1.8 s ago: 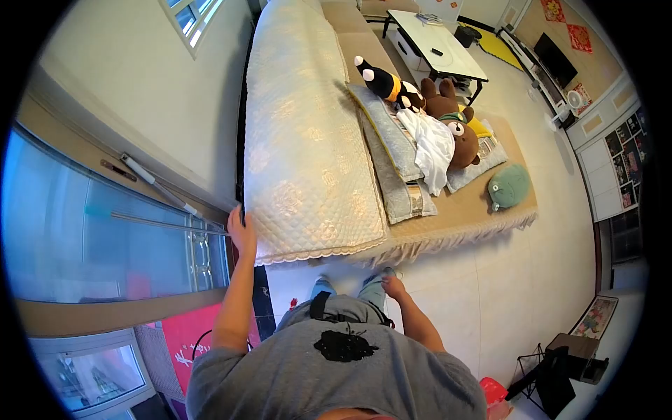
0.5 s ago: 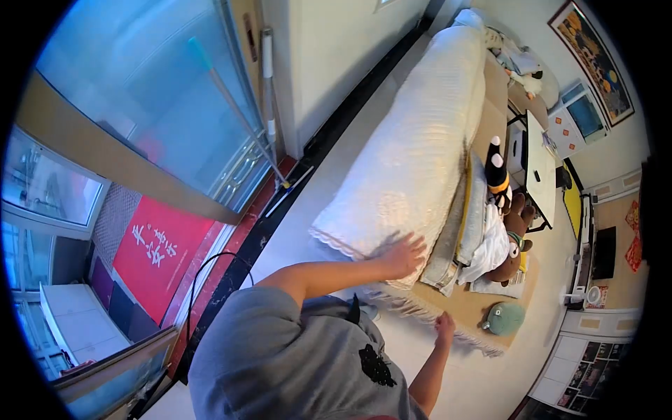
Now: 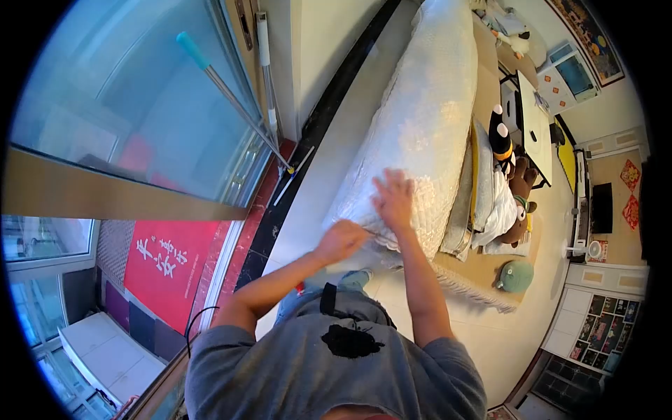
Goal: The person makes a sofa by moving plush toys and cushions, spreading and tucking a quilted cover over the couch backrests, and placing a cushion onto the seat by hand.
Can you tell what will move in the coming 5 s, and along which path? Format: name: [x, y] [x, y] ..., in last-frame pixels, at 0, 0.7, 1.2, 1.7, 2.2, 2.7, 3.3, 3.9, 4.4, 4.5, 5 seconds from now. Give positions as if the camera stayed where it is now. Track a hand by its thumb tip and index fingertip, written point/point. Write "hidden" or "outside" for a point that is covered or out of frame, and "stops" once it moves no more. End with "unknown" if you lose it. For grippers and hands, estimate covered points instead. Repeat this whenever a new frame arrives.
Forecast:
cream quilted sofa cover: [430, 100] [470, 114] stops
left hand: [362, 241]/[364, 236] [420, 233]/[429, 215] [424, 254]/[435, 237] [442, 253]/[435, 247] [508, 323]/[508, 318] [507, 316]/[506, 311] [535, 307]/[533, 303] [540, 300]/[538, 298] [534, 280]/[531, 278] [546, 268]/[543, 265] [545, 236]/[539, 237]
right hand: [376, 196]/[378, 180] [407, 305]/[410, 298] [405, 379]/[403, 378] [431, 371]/[431, 369] [450, 378]/[448, 376] [486, 385]/[484, 384] [521, 355]/[520, 354] [548, 328]/[548, 325] [562, 272]/[560, 270] [565, 263]/[563, 262] [569, 227]/[566, 226]

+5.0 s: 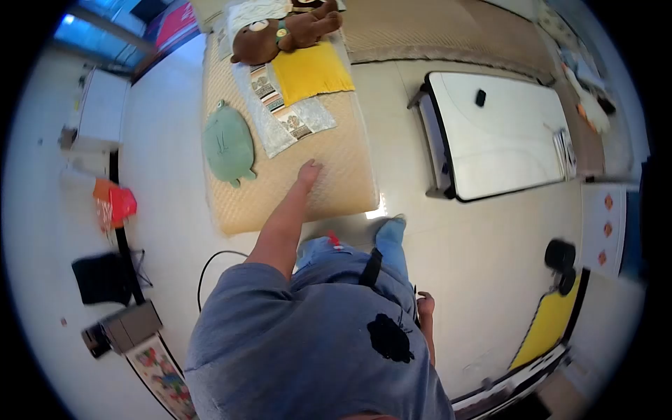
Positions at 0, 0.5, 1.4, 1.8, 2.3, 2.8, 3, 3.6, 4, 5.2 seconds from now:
brown plush bear: [280, 36] [280, 36] [293, 18] [297, 34] [277, 44] [294, 18] [296, 13] [259, 1] [278, 39] [279, 37]
monkey plush in black and orange: [310, 4] [310, 4] [310, 4] [310, 4] [369, 13] stops
left hand: [319, 166]/[312, 158] [321, 107]/[323, 112] [291, 29]/[288, 27] [272, 32]/[269, 31] [241, 41]/[238, 43] [281, 18]/[272, 20] [283, 12]/[276, 12] outside/[249, 2] [299, 31]/[299, 34] outside
right hand: [421, 299]/[419, 292] [487, 199]/[483, 192] [394, 31]/[391, 29] [369, 22]/[374, 27] [366, 24]/[376, 15] [357, 21]/[361, 24] [367, 25]/[367, 27] [419, 26]/[420, 28] [417, 2]/[416, 2] outside

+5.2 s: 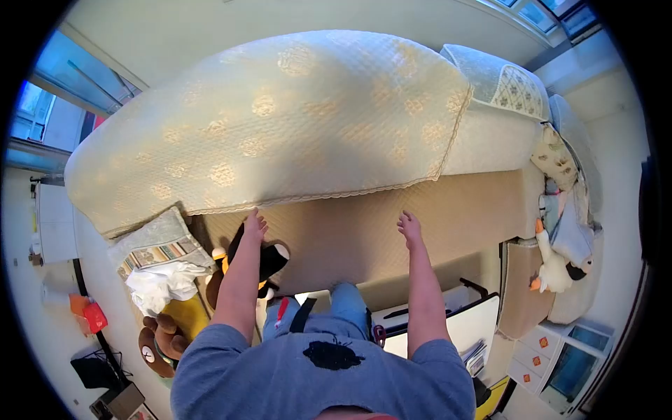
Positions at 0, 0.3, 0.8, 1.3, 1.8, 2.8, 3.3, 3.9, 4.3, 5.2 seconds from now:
cream quilted sofa cover: [289, 121] [304, 123] [311, 119] [287, 116] [261, 114] [247, 130] [229, 128] [212, 125] [198, 133] [227, 126]
long gray backrest cushion: hidden hidden hidden [311, 193] [311, 193] [311, 193] [311, 193] [311, 193] [298, 187] [305, 227]
left hand: [255, 207]/[256, 211] [271, 192]/[273, 199] [233, 190]/[241, 184] unknown
right hand: [400, 216]/[402, 210] [397, 184]/[398, 186] [421, 170]/[417, 168] unknown

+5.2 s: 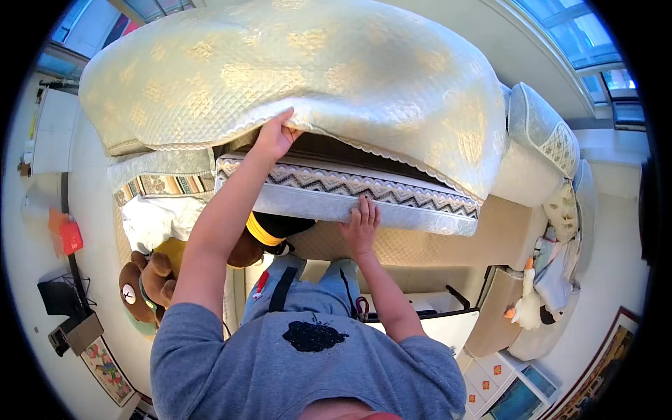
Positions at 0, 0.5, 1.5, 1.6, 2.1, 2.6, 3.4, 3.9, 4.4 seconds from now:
cream quilted sofa cover: [310, 68] [272, 40] [272, 40] [272, 40] [272, 40] [272, 40] [272, 40] [268, 54] [256, 43]
long gray backrest cushion: [346, 196] [348, 198] [341, 130] [339, 126] stops
left hand: [290, 111]/[295, 111] [300, 140]/[300, 140] [217, 156]/[219, 155] [214, 159]/[217, 158] [194, 193]/[196, 190] [167, 181]/[165, 180] [162, 154]/[162, 150] [162, 141]/[159, 139] [140, 110]/[142, 105]
right hand: [344, 220]/[355, 210] [346, 222]/[352, 212] [370, 109]/[370, 87] [360, 116]/[363, 94] [308, 198]/[304, 183] [290, 201]/[291, 190] [176, 125]/[166, 117] [170, 132]/[161, 123] [150, 94]/[153, 88]

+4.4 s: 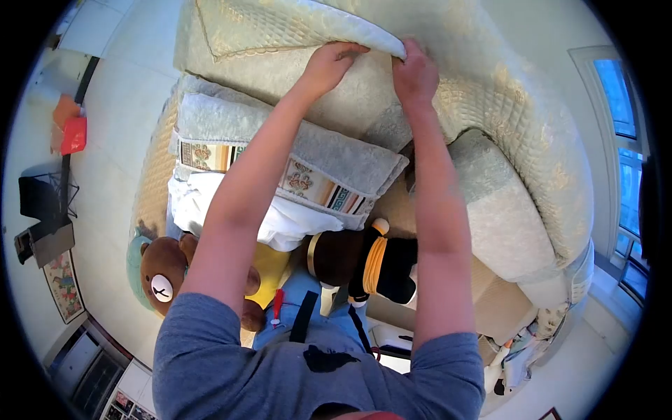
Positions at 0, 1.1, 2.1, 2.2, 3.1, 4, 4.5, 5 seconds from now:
cream quilted sofa cover: [462, 68] [491, 65] [466, 57] [466, 57] [439, 61] [455, 69] [472, 78] [472, 78]
long gray backrest cushion: [331, 105] [343, 101] [279, 119] [280, 115] [291, 101] [293, 105] [299, 96] [301, 81]
left hand: [356, 61]/[362, 55] [364, 47]/[362, 28] [282, 102]/[278, 102] [284, 100]/[279, 95] [306, 54]/[289, 40] [329, 76]/[331, 63] [270, 44]/[255, 27] [269, 70]/[239, 49]
right hand: [392, 55]/[402, 52] [424, 48]/[427, 53] [349, 115]/[358, 91] [345, 114]/[351, 91] [349, 150]/[352, 121] [370, 87]/[373, 73] [408, 112]/[408, 104] [393, 145]/[413, 113]

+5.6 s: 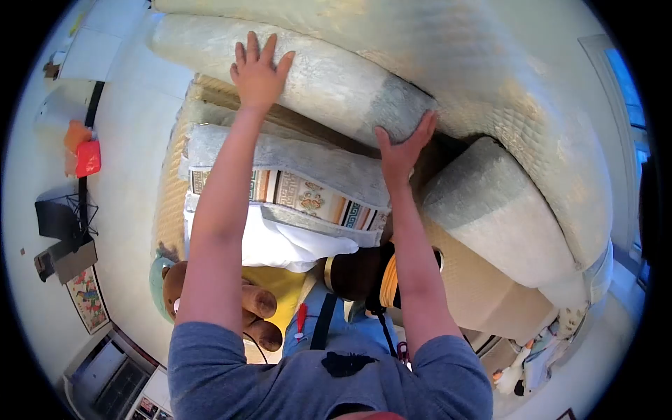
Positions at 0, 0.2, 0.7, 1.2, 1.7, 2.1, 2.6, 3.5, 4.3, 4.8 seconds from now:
long gray backrest cushion: [304, 76] [312, 79] [294, 74] [313, 79] [317, 83] [275, 80] [307, 79] [285, 73] stops
left hand: [292, 57]/[275, 36] [272, 67]/[258, 46] [213, 85]/[211, 84] [288, 85]/[288, 47] [326, 90]/[328, 52] [337, 71]/[329, 39] [334, 79]/[336, 46] [326, 211]/[326, 184] [368, 319]/[367, 303] [389, 343]/[389, 330]
right hand: [384, 127]/[434, 113] [387, 131]/[433, 106] [391, 152]/[437, 115] [387, 144]/[405, 121] [393, 136]/[406, 124] [406, 117]/[412, 116] [395, 129]/[408, 123] [401, 267]/[415, 249] [418, 351]/[424, 342] [435, 366]/[439, 360]

